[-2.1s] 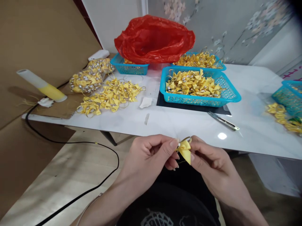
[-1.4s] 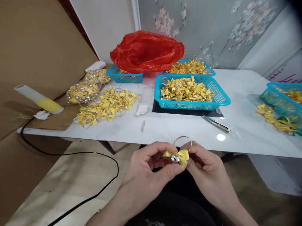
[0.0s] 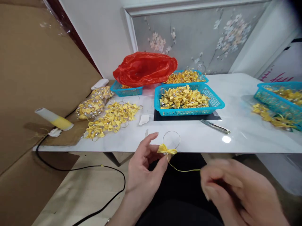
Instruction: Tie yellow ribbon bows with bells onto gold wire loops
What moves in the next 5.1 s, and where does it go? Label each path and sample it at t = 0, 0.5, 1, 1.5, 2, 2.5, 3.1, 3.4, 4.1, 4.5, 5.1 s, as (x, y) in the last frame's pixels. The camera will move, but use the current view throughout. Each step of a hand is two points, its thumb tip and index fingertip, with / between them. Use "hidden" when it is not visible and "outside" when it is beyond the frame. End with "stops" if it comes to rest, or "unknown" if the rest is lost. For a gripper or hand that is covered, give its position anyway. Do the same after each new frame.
yellow bow with bell on gold loop: (167, 150) (171, 154) (170, 153) (170, 152) (172, 153) (173, 155) (178, 160) (181, 163) (182, 165) (182, 168) (187, 174)
needle with yellow thread: (196, 169) (184, 163) (181, 165) (182, 164) (183, 165) (181, 164) hidden hidden hidden (192, 164) (190, 154)
left hand: (169, 153)/(159, 136) (179, 159)/(173, 157) (177, 157)/(173, 155) (177, 157)/(172, 155) (178, 158)/(173, 156) (178, 160)/(175, 156) (170, 163)/(177, 166) (175, 166)/(182, 170) (170, 166)/(181, 168) (175, 164)/(181, 169) (184, 167)/(184, 173)
right hand: (204, 182)/(195, 180) (193, 154)/(180, 155) (189, 160)/(179, 156) (189, 158)/(178, 154) (188, 157)/(179, 156) (188, 157)/(179, 160) (191, 162)/(183, 165) (190, 167)/(184, 170) (186, 166)/(187, 167) (187, 163)/(188, 160) (195, 145)/(198, 153)

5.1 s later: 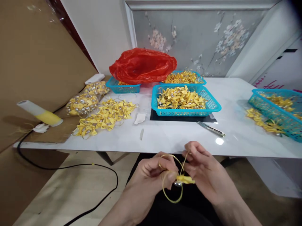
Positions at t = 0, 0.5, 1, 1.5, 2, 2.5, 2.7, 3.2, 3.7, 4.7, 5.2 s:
yellow bow with bell on gold loop: (182, 179) (181, 170) (182, 167) (179, 166) (181, 170) (179, 171) (179, 172) (179, 169) (180, 167) (163, 138) (164, 135)
needle with yellow thread: (186, 156) (206, 149) (209, 146) (194, 166) hidden hidden hidden hidden (196, 164) (195, 117) hidden
left hand: (180, 171)/(179, 178) (178, 167)/(172, 151) (181, 176)/(181, 165) (183, 177)/(174, 164) (181, 171)/(179, 169) (187, 178)/(181, 174) (190, 190)/(183, 173) (187, 176)/(179, 174) (180, 167)/(178, 168) (164, 136)/(160, 126) (165, 138)/(170, 142)
right hand: (191, 148)/(193, 156) (220, 141)/(223, 145) (223, 143)/(221, 141) (201, 155)/(197, 146) (197, 159)/(189, 163) (183, 161)/(194, 185) (184, 160)/(194, 185) (185, 163)/(188, 184) (184, 170)/(185, 176) (203, 122)/(197, 109) unknown

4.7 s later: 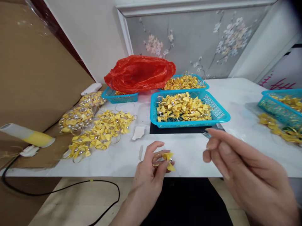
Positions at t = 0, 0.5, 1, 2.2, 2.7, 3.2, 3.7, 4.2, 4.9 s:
yellow bow with bell on gold loop: (168, 161) (169, 156) (174, 154) (174, 162) (172, 160) (174, 156) (174, 159) (171, 161) (168, 163)
needle with yellow thread: (208, 141) hidden hidden hidden hidden (185, 154) (190, 154) (191, 157) (219, 145)
left hand: (169, 159)/(163, 145) (170, 160)/(176, 165) (181, 162)/(180, 168) (171, 157)/(171, 170) (171, 155)/(172, 166) (173, 156)/(170, 168) (170, 156)/(166, 168) (177, 159)/(158, 169) (172, 159)/(158, 161)

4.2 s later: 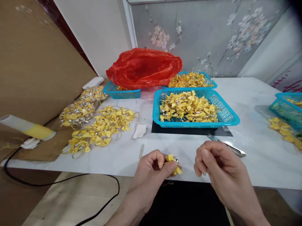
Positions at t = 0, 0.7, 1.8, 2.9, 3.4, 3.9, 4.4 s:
yellow bow with bell on gold loop: (173, 164) (169, 166) (163, 158) (160, 160) (156, 159) (160, 164) (159, 164)
metal thread snips: (230, 148) (230, 148) (182, 174) (172, 168) (175, 169) (193, 170) (186, 180)
needle with yellow thread: (194, 160) (226, 150) (204, 157) stops
left hand: (180, 162)/(159, 172) (175, 162)/(160, 163) (165, 162)/(170, 152) (161, 163)/(164, 152) (162, 162)/(157, 152) (164, 167)/(164, 160) (164, 165)/(161, 159)
right hand: (203, 151)/(201, 157) (239, 144)/(239, 145) (188, 179)/(171, 175) (176, 173)/(163, 165) (180, 176)/(168, 167) (180, 165)/(178, 176) (192, 182)/(180, 176)

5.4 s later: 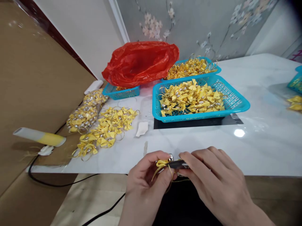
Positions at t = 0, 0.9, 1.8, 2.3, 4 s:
yellow bow with bell on gold loop: (163, 164) (154, 155) (151, 152) (85, 157) (125, 145)
metal thread snips: (179, 164) (199, 139) (198, 140) hidden hidden
left hand: (172, 167)/(168, 159) (160, 156)/(152, 145) (152, 154)/(143, 149) (97, 152)/(97, 149) (124, 144)/(125, 141)
right hand: (183, 164)/(180, 157) (197, 143)/(195, 135) (200, 143)/(197, 136) (188, 155)/(181, 148) (170, 154)/(165, 149)

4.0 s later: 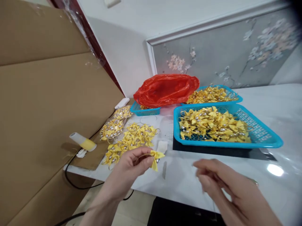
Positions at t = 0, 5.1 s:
left hand: (155, 158)/(155, 154) (166, 150)/(167, 152)
right hand: (199, 176)/(194, 170) outside/(234, 224)

